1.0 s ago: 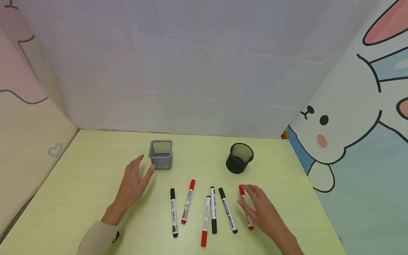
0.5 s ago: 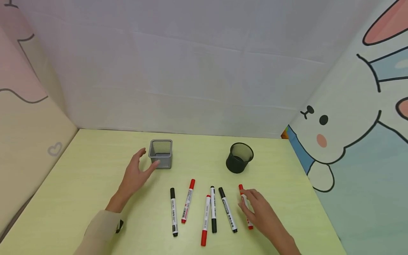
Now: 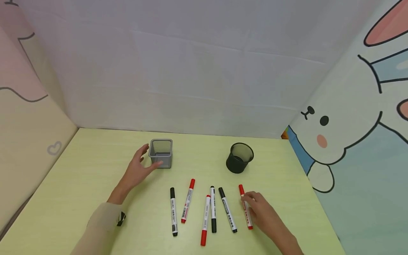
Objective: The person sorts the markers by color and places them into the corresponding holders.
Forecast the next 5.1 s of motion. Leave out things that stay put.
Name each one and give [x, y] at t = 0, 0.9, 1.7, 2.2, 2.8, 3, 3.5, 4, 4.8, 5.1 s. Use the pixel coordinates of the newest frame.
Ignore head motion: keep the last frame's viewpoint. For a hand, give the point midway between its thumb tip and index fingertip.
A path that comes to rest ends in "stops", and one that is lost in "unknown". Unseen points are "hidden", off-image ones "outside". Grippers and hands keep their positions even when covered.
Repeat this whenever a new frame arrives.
red-capped white marker: [245, 207] [242, 207] [243, 208] [242, 209] [240, 212] [241, 212] [239, 205] [236, 195] [230, 178] [228, 172]
right hand: [243, 206] [241, 211] [240, 212] [240, 213] [240, 212] [241, 212] [239, 208] [234, 198] [228, 179] [227, 172]

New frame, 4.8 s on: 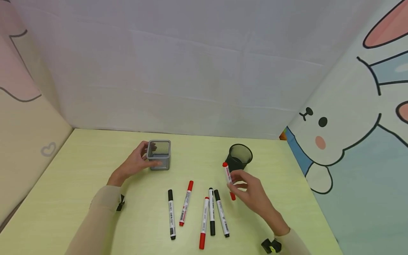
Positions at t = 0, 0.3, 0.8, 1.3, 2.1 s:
red-capped white marker: [229, 181] [227, 175] [222, 168] [217, 161] [208, 151]
right hand: [227, 182] [225, 175] [221, 167] [215, 161] [206, 150]

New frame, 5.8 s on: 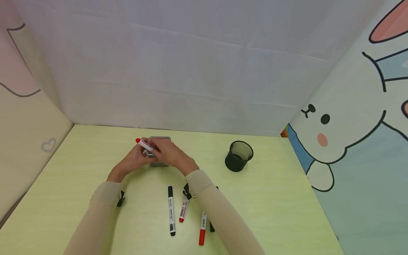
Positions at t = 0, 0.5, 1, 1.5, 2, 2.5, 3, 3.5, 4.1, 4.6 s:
right hand: [148, 150] [149, 152] [153, 150] [157, 150] [163, 153] [176, 158] [185, 169] [191, 179] [197, 197] [191, 202]

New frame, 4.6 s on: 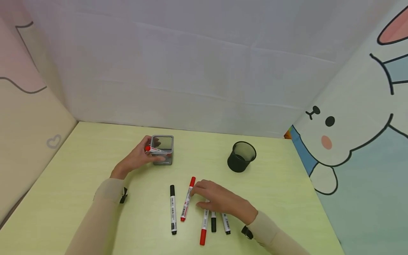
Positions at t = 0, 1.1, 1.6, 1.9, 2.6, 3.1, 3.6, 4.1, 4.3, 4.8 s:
red-capped white marker: [188, 199] [188, 199] [188, 200] [187, 199] [187, 191] [189, 180] [189, 167] [190, 154] [189, 148] [187, 140]
right hand: [193, 202] [186, 201] [186, 202] [186, 201] [187, 191] [187, 182] [187, 170] [187, 156] [187, 152] [184, 143]

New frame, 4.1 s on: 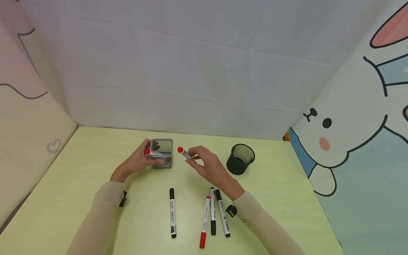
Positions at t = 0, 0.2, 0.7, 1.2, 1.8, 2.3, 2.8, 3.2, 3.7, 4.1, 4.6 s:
red-capped white marker: [189, 157] [188, 151] [186, 143] [182, 138] [171, 135] [162, 137] [157, 145] [156, 148] [157, 150] stops
right hand: [186, 159] [186, 155] [183, 146] [179, 140] [169, 137] [160, 139] [155, 146] [154, 149] [156, 149] [156, 147] [158, 147]

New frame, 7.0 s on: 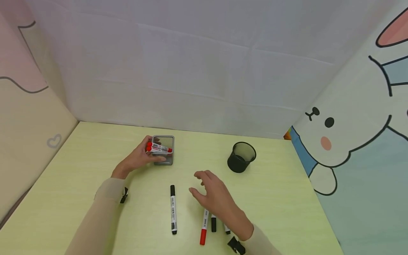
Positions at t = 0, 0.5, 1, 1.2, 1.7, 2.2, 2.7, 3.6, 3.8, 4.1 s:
red-capped white marker: [205, 220] [205, 220] [205, 220] [206, 219] [204, 216] [205, 216] [204, 212] [206, 198] [206, 193] [204, 185]
right hand: [191, 184] [200, 199] [202, 211] [202, 214] [202, 216] [203, 215] [201, 210] [204, 194] [205, 189] [203, 182]

